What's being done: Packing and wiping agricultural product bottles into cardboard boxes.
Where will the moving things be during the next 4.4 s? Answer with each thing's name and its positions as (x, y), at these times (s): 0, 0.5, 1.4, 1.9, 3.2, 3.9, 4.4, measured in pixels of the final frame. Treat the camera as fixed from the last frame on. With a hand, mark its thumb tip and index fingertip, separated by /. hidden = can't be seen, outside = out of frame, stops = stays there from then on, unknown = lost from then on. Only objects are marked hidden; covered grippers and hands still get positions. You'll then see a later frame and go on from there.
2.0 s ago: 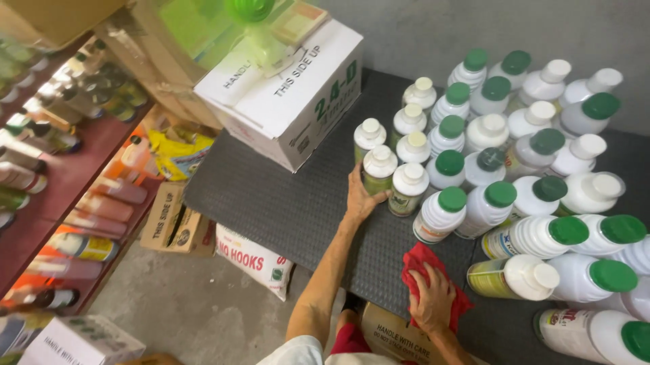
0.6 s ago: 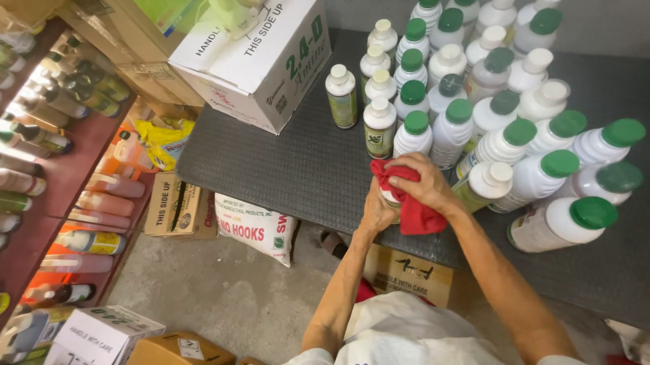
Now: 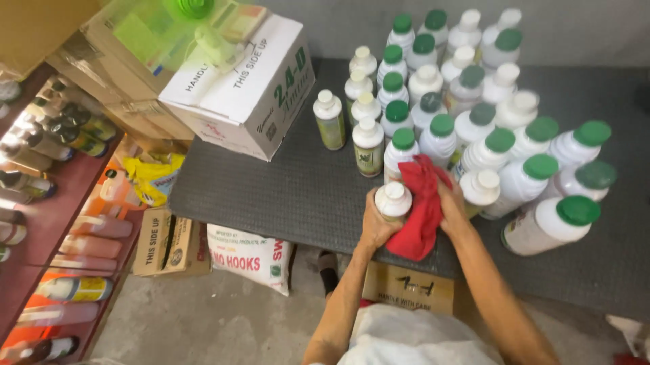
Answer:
red cloth: (419, 208) (395, 198) (386, 192) (403, 207) (389, 215) (350, 233) (395, 212)
white-capped bottle with green label: (392, 204) (381, 202) (380, 198) (379, 195) (372, 207) (360, 222) (366, 227)
left hand: (404, 215)/(378, 185) (396, 206)/(381, 192) (391, 202)/(374, 194) (394, 209)/(367, 184) (381, 212)/(376, 186) (327, 222)/(328, 213) (336, 230)/(334, 229)
right hand: (432, 175)/(428, 163) (379, 205)/(395, 176) (367, 206)/(392, 178) (397, 182)/(402, 169) (400, 204)/(396, 189) (340, 208)/(337, 197) (404, 188)/(404, 175)

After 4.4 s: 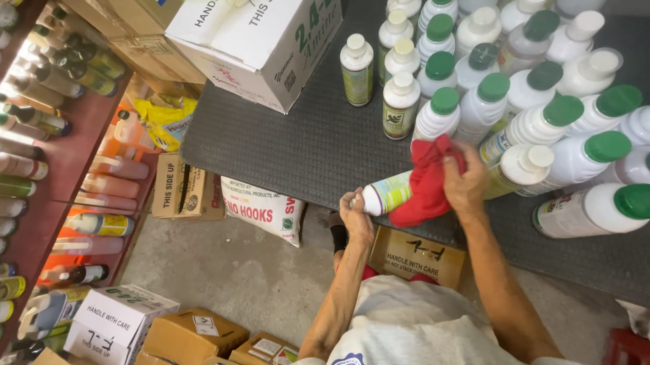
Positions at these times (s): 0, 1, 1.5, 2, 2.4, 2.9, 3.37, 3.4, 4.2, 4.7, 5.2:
red cloth: (429, 182) (403, 206) (415, 211) (425, 216) (423, 225) (418, 167) (418, 192) (417, 192) (436, 189) stops
white-capped bottle with green label: (391, 194) (379, 199) (392, 201) (414, 206) (415, 188) (384, 171) (393, 161) (392, 161) (395, 205) (366, 250) (317, 311)
left hand: (358, 194)/(355, 192) (356, 189)/(347, 188) (380, 202)/(376, 181) (411, 205)/(412, 187) (392, 169)/(393, 154) (377, 153)/(378, 140) (402, 168)/(382, 142) (400, 168)/(381, 142) (366, 213)/(370, 202) (356, 240)/(370, 227) (333, 296)/(337, 276)
right hand: (443, 156)/(444, 141) (412, 181)/(415, 170) (418, 179)/(415, 174) (409, 185)/(400, 183) (441, 189)/(445, 184) (440, 141)/(445, 123) (413, 196)/(422, 160) (412, 193)/(422, 154) (386, 218)/(395, 182) (362, 266)/(346, 229) (316, 352)/(284, 311)

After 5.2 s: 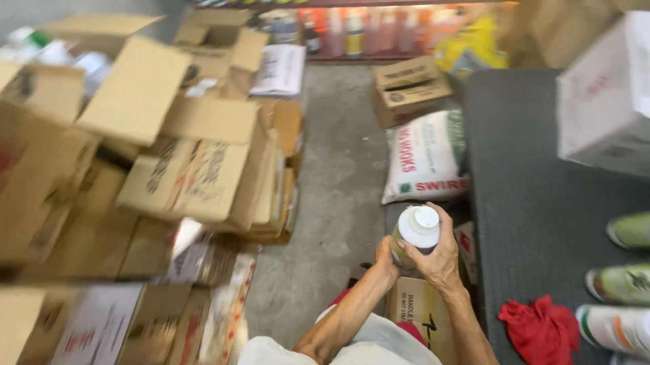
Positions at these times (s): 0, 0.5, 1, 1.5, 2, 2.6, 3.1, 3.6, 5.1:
white-capped bottle with green label: (414, 235) (272, 286) (21, 361) outside outside outside outside outside outside
left hand: (395, 248)/(413, 248) (277, 294)/(289, 274) outside/(81, 349) outside outside outside outside outside outside
right hand: (401, 243)/(431, 205) (248, 326)/(234, 280) outside outside outside outside outside outside outside

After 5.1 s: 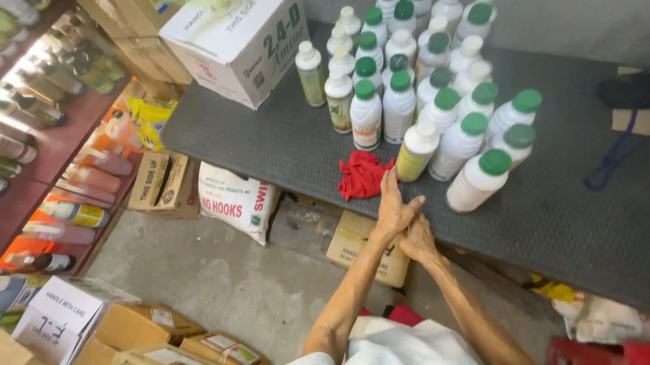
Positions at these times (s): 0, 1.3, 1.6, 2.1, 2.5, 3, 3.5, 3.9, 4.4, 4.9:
white-capped bottle with yellow-green label: (416, 151) (410, 162) (397, 165) (356, 194) (314, 225) (292, 335) outside outside hidden outside
left hand: (421, 198)/(394, 167) (388, 166)/(394, 161) (385, 167)/(403, 164) (342, 208)/(355, 189) (312, 236)/(320, 217) (294, 328)/(286, 305) outside outside unknown
right hand: (395, 230)/(405, 206) (404, 147)/(426, 130) (389, 157)/(402, 133) (349, 208)/(351, 159) (306, 245)/(302, 203) (304, 363)/(265, 337) outside outside unknown

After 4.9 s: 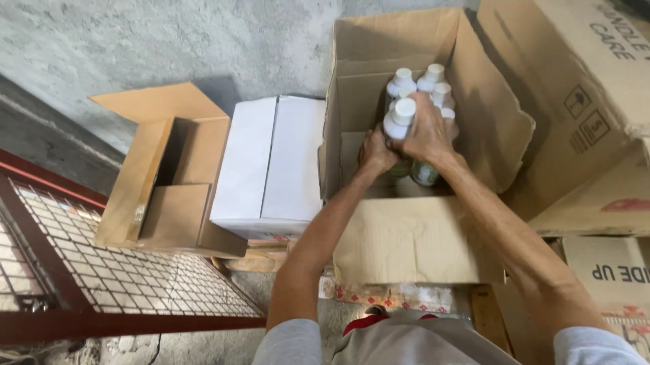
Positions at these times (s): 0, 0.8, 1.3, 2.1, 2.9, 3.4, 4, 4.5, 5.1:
white-capped bottle with yellow-green label: (398, 127) (400, 144) (409, 157) hidden hidden hidden hidden hidden hidden
left hand: (410, 161)/(388, 123) (394, 162)/(393, 156) (424, 234)/(444, 208) outside outside unknown
right hand: (390, 138)/(408, 99) (402, 151)/(415, 113) (435, 240)/(455, 207) outside outside outside outside unknown

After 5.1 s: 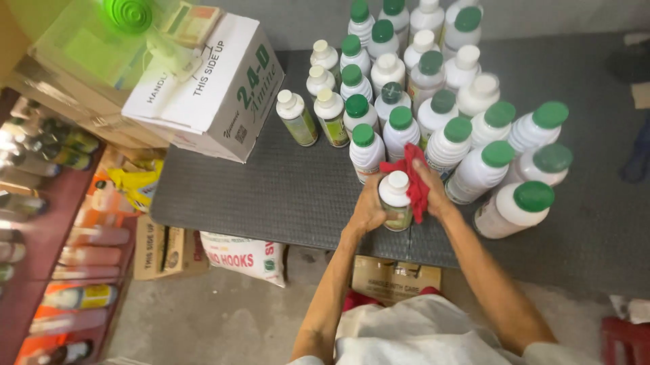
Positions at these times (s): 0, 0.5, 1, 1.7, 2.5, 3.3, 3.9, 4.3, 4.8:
red cloth: (414, 182) (382, 190) (409, 197) (395, 222) (387, 240) (396, 245) (412, 194) stops
white-capped bottle with leaf logo label: (395, 200) (384, 205) (388, 196) (351, 215) (353, 228) (361, 232) (388, 226) (400, 223) (381, 265)
left hand: (406, 214)/(395, 170) (397, 212)/(376, 179) (392, 216)/(372, 179) (345, 215)/(331, 202) (358, 240)/(348, 218) (372, 237)/(348, 212) (401, 231)/(369, 200) (403, 240)/(384, 220) (362, 274)/(375, 261)
right hand: (419, 158)/(404, 160) (385, 180)/(385, 168) (409, 180)/(408, 171) (391, 201)/(395, 183) (358, 202)/(353, 202) (384, 209)/(368, 205) (402, 195)/(412, 157) (391, 242)/(400, 202) (373, 313)/(358, 269)

